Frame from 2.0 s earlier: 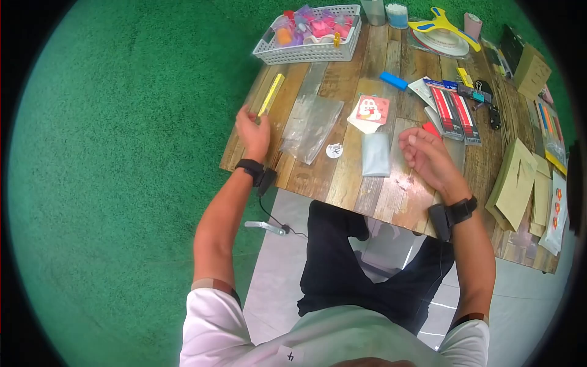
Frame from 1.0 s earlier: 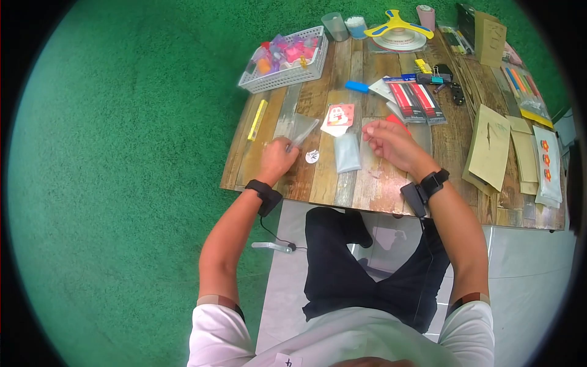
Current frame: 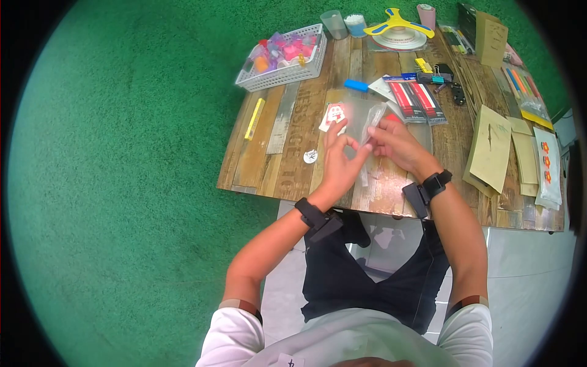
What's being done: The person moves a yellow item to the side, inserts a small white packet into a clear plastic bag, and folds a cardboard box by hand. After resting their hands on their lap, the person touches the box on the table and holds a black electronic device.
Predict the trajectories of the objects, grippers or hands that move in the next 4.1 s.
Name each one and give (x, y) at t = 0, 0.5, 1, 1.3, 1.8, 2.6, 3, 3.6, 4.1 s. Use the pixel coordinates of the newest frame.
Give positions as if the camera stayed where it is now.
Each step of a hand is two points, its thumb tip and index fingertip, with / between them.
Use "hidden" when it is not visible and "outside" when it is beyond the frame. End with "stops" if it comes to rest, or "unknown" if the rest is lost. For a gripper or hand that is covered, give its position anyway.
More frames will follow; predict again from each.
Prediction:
clear plastic bag: (363, 121) (360, 131) (379, 129) (381, 131) (381, 132) (382, 132) (381, 132) (371, 141) (369, 141)
small white packet: (348, 151) (349, 150) (351, 149) (359, 155) (355, 159) (346, 151) (349, 156) (353, 161) (352, 160)
left hand: (368, 149)/(356, 150) (361, 147)/(359, 147) (350, 154)/(336, 134) (360, 168)/(354, 138) (357, 176)/(354, 145) (347, 156)/(343, 145) (353, 164)/(342, 142) (359, 170)/(346, 142) (352, 166)/(348, 151)
right hand: (370, 127)/(367, 132) (371, 128)/(374, 130) (393, 112)/(387, 114) (391, 114)/(386, 115) (392, 115)/(385, 115) (391, 115)/(384, 115) (391, 116)/(382, 114) (378, 127)/(370, 123) (375, 129)/(371, 128)

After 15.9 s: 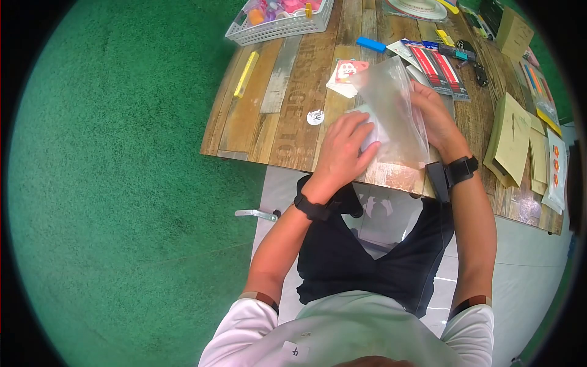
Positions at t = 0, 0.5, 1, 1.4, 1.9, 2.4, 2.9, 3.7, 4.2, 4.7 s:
clear plastic bag: hidden (393, 110) (394, 109) (393, 110) (392, 109) (393, 110) (392, 109) (411, 89) (426, 84) (416, 91)

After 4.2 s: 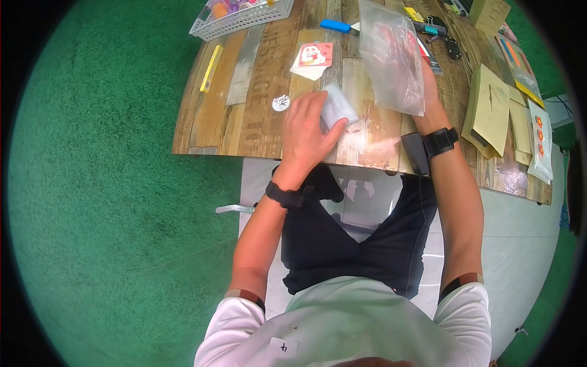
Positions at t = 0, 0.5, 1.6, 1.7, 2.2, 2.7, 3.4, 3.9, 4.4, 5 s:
clear plastic bag: (393, 58) (382, 65) (375, 68) (375, 68) (373, 69) (375, 69) (362, 78) (374, 102) stops
small white packet: (338, 106) (338, 108) (315, 87) (321, 84) (332, 89) (340, 87) (324, 83) stops
brown paper bag: (487, 110) (487, 110) (487, 110) (487, 110) (487, 110) (487, 110) (487, 110) (487, 110) (491, 106) (493, 100)
left hand: (341, 120)/(324, 92) (342, 121)/(328, 96) (308, 102)/(304, 86) (303, 102)/(300, 86) (326, 108)/(311, 85) (348, 127)/(349, 97) (342, 127)/(336, 106) (340, 123)/(334, 107) stops
right hand: (404, 42)/(387, 35) (399, 48)/(380, 45) (394, 50)/(376, 48) (393, 49)/(375, 48) (392, 49)/(375, 48) (392, 50)/(376, 50) (380, 58)/(370, 57) (419, 89)/(423, 68) (470, 121)/(500, 106) (509, 121)/(511, 106)

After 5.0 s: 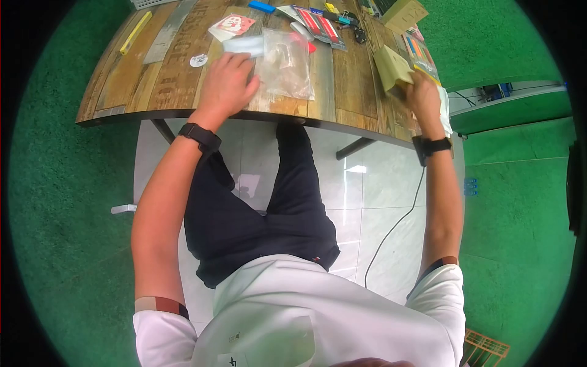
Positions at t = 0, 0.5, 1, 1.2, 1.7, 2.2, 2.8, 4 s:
brown paper bag: (393, 71) (385, 78) (368, 95) (364, 97) (408, 72) (399, 78) (404, 83) (404, 83)
right hand: (407, 83)/(409, 73) (410, 71)/(414, 74) (386, 94)/(393, 95) (381, 98)/(391, 99) (431, 56)/(429, 50) (417, 98)/(419, 95) (409, 108)/(412, 90) (283, 175)/(291, 147)

